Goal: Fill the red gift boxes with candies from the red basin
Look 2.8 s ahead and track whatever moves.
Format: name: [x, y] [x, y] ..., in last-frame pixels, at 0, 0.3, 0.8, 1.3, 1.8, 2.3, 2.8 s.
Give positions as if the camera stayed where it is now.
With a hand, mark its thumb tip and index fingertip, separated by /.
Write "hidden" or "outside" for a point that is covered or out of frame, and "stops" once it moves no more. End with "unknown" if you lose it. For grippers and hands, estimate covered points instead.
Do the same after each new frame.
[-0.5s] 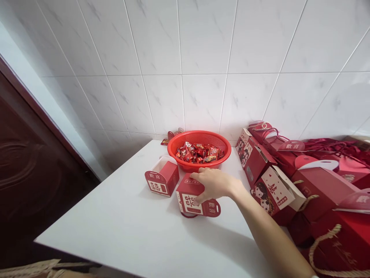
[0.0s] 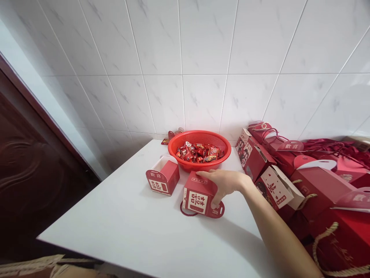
red gift box with cord handle: [200, 196] [202, 193] [203, 190] [200, 190] [192, 192] stops
right hand: [214, 210]/[196, 171] [214, 201]/[201, 168] [202, 192]/[196, 165] [208, 180]/[202, 164] [199, 172]/[198, 170] [192, 184]/[182, 181] [189, 179]/[194, 182]

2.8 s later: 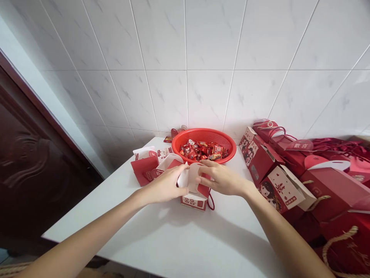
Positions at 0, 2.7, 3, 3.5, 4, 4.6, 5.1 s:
red gift box with cord handle: [195, 190] [207, 189] stops
left hand: [187, 189]/[191, 169] [211, 165]/[215, 155] [207, 156]/[212, 157] [210, 135]/[210, 134] [209, 136]/[213, 134] [208, 131]/[208, 133] [207, 164]/[206, 162]
right hand: [197, 178]/[201, 181] [213, 141]/[215, 141] [214, 138]/[215, 137] [213, 132]/[214, 138] [215, 131]/[216, 136] [213, 134]/[216, 136] [217, 134]/[219, 132]

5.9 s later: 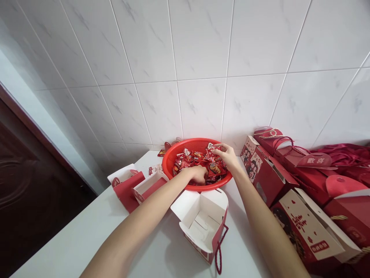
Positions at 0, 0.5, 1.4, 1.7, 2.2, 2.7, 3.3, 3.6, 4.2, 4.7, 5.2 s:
handful of red wrapped candies: [212, 150] [213, 149] [212, 152] [211, 154] [217, 151] [214, 150] [221, 146] [221, 147] [221, 147] [214, 151] [214, 202]
left hand: [202, 185]/[205, 184] [204, 157]/[205, 152] [204, 151]/[201, 145] [206, 154]/[203, 148] [210, 182]/[213, 181] [205, 150]/[205, 151] [219, 169]/[225, 169] [216, 163]/[219, 166] [212, 163]/[216, 165] [198, 162]/[195, 167] [197, 201]/[190, 206]
right hand: [212, 151]/[213, 147] [213, 149]/[214, 147] [210, 151]/[212, 148] [208, 154]/[210, 151] [216, 149]/[217, 148] [218, 146]/[220, 146] [222, 144]/[228, 145] [223, 144]/[229, 145] [223, 143]/[229, 145] [214, 144]/[217, 145] [208, 188]/[208, 194]

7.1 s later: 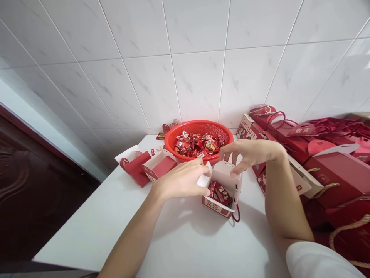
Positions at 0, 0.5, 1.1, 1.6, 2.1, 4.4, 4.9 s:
red gift box with cord handle: [221, 194] [222, 195] [222, 195] [215, 193] [209, 192] [309, 90] hidden
left hand: [209, 192]/[208, 182] [230, 212]/[221, 196] [225, 197]/[220, 176] [221, 195]/[206, 181] [216, 193]/[199, 180] [211, 169]/[211, 154] [208, 168]/[211, 153]
right hand: [232, 179]/[224, 164] [228, 178]/[224, 166] [233, 193]/[227, 181] [233, 185]/[234, 181] [226, 188]/[225, 182] [288, 90]/[296, 89] unknown

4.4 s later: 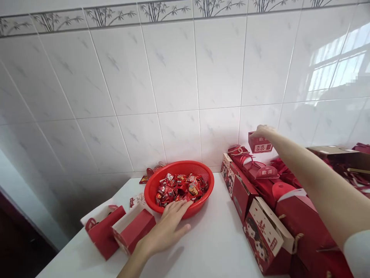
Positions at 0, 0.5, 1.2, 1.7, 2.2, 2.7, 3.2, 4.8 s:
red gift box with cord handle: [260, 142] hidden hidden [254, 158] stops
red gift box with rounded flap: [134, 229] [134, 229] [134, 229] [137, 239] [158, 249] [212, 248] [212, 251] [196, 255]
left hand: [190, 226]/[192, 203] [188, 224]/[192, 203] [189, 226]/[193, 201] [121, 223]/[128, 225] [133, 241]/[142, 226] [162, 267]/[166, 254] [186, 235]/[188, 230] [183, 211]/[189, 204]

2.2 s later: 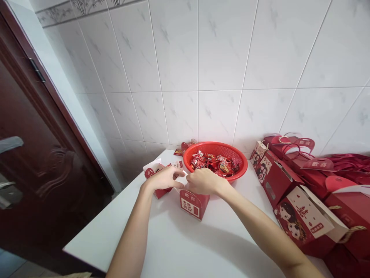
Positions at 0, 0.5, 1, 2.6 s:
red gift box with rounded flap: [194, 201] [240, 213] [241, 215] [225, 214]
left hand: [183, 187]/[186, 180] [204, 210]/[204, 204] [225, 194]/[226, 192] [215, 179]/[219, 176]
right hand: [188, 188]/[192, 188] [241, 201]/[236, 197] [245, 202]/[242, 194] [229, 144]/[230, 146]

